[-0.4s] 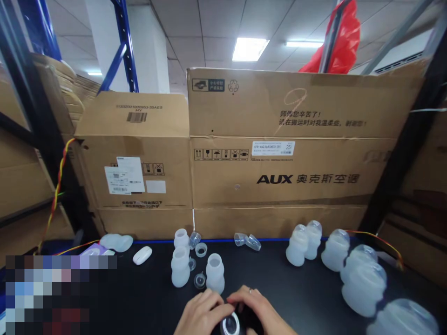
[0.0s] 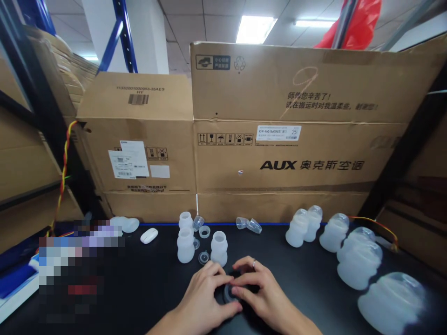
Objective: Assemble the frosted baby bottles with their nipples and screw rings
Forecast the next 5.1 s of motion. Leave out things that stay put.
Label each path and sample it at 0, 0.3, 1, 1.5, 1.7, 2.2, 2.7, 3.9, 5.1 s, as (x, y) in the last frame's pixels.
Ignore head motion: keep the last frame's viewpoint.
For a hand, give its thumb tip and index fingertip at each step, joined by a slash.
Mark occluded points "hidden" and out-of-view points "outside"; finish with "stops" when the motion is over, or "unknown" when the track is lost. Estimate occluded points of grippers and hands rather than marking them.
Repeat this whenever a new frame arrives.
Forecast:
frosted baby bottle: (219, 248) (219, 248) (217, 248) (217, 256) (218, 259) (220, 263) (221, 265) (219, 263) (214, 267)
translucent screw ring: (230, 293) (231, 292) (219, 227) (213, 236) (213, 239) (216, 243) (218, 246) (218, 246) (226, 246)
clear silicone nipple: (230, 291) (232, 291) (222, 226) (216, 236) (217, 238) (220, 242) (221, 246) (221, 248) (234, 242)
clear dome bottle cap: (254, 226) (254, 226) (254, 226) (254, 226) (254, 226) (254, 226) (254, 226) (254, 226) (234, 238)
left hand: (237, 307)/(239, 291) (240, 308)/(238, 296) (213, 267)/(216, 257) (215, 264)/(209, 245) (219, 268)/(215, 254) (220, 272)/(215, 270) (219, 273)/(213, 275) (218, 272)/(214, 272) (217, 278)/(218, 254)
right hand: (233, 288)/(229, 289) (239, 282)/(238, 289) (225, 219)/(225, 224) (219, 241)/(214, 233) (221, 246)/(208, 236) (220, 254)/(226, 239) (221, 260)/(208, 224) (223, 246)/(221, 218) (235, 255)/(222, 241)

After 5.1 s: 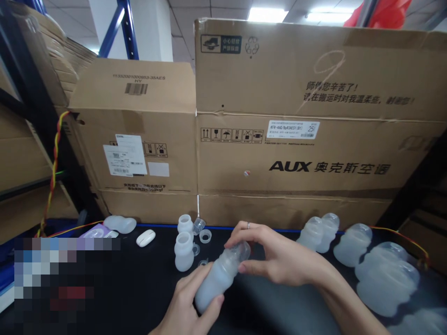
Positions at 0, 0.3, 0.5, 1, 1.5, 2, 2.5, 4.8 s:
frosted baby bottle: (215, 284) (215, 292) (218, 291) (289, 257) (297, 253) stops
translucent screw ring: (230, 262) (231, 267) (231, 259) (271, 249) (302, 240) stops
translucent screw ring: (205, 236) (205, 236) (205, 236) (205, 236) (205, 236) (214, 249) (213, 250) hidden
clear dome bottle cap: (240, 252) (239, 259) (236, 248) (274, 241) (303, 235) stops
left hand: (218, 295)/(220, 267) (221, 300)/(227, 275) (221, 296)/(219, 265) (202, 270)/(205, 264) (202, 268)/(203, 272) (198, 265)/(200, 263) (201, 267)/(200, 270) unknown
right hand: (241, 273)/(225, 254) (230, 275)/(224, 260) (223, 255)/(231, 263) (294, 243)/(290, 235) (224, 245)/(218, 228) (212, 260)/(216, 259) (213, 249)/(216, 246) unknown

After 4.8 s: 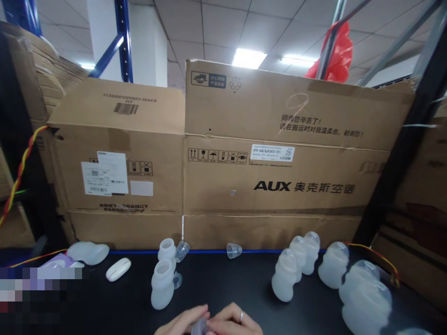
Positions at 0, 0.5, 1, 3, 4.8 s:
frosted baby bottle: (162, 285) (162, 285) (162, 285) outside outside
translucent screw ring: hidden hidden (208, 331) hidden outside
clear silicone nipple: hidden hidden (216, 327) hidden outside

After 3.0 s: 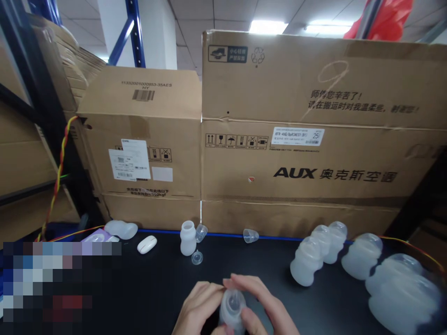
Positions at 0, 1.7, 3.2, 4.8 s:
frosted baby bottle: (231, 318) (231, 323) (207, 300) (252, 274)
translucent screw ring: hidden (240, 313) (228, 293) (270, 272)
clear silicone nipple: hidden (243, 309) (239, 294) hidden
clear dome bottle cap: (250, 235) (250, 235) (241, 296) (277, 270)
left hand: (235, 332)/(239, 295) outside/(237, 297) (212, 315)/(223, 284) (202, 274)/(207, 257)

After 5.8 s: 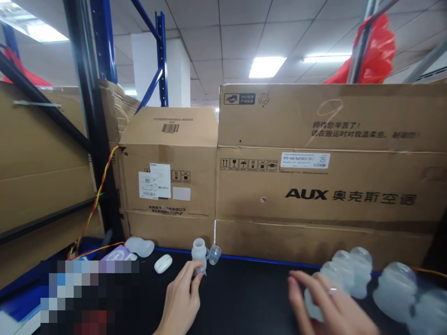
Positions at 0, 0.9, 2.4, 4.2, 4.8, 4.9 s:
frosted baby bottle: (199, 252) (199, 252) (199, 252) outside outside outside
translucent screw ring: hidden (230, 301) outside outside outside outside
clear silicone nipple: (201, 270) (217, 285) outside (272, 328) hidden hidden
left hand: (197, 274)/(203, 271) (216, 290)/(219, 284) (237, 329)/outside outside outside outside
right hand: (293, 288)/(289, 273) (236, 312)/(233, 314) outside outside/(256, 315) outside/(252, 324) outside/(250, 328)

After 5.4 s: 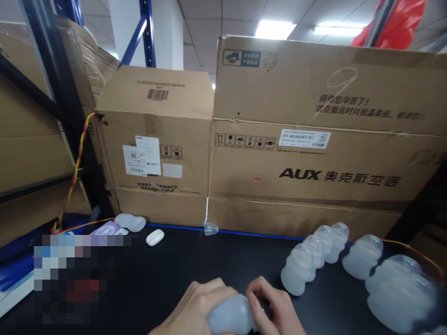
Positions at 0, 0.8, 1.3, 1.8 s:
frosted baby bottle: (229, 316) (188, 244) (181, 253) (217, 284)
translucent screw ring: (252, 315) (202, 236) (199, 250) (238, 283)
clear silicone nipple: hidden (209, 233) (208, 248) (249, 282)
clear dome bottle cap: (210, 229) (213, 233) (209, 248) (250, 281)
left hand: outside/(237, 309) (189, 250)/(191, 237) (192, 260)/(191, 254) (220, 305)/(225, 264)
right hand: (246, 296)/(248, 308) (214, 243)/(211, 229) (211, 258)/(202, 242) (235, 278)/(236, 281)

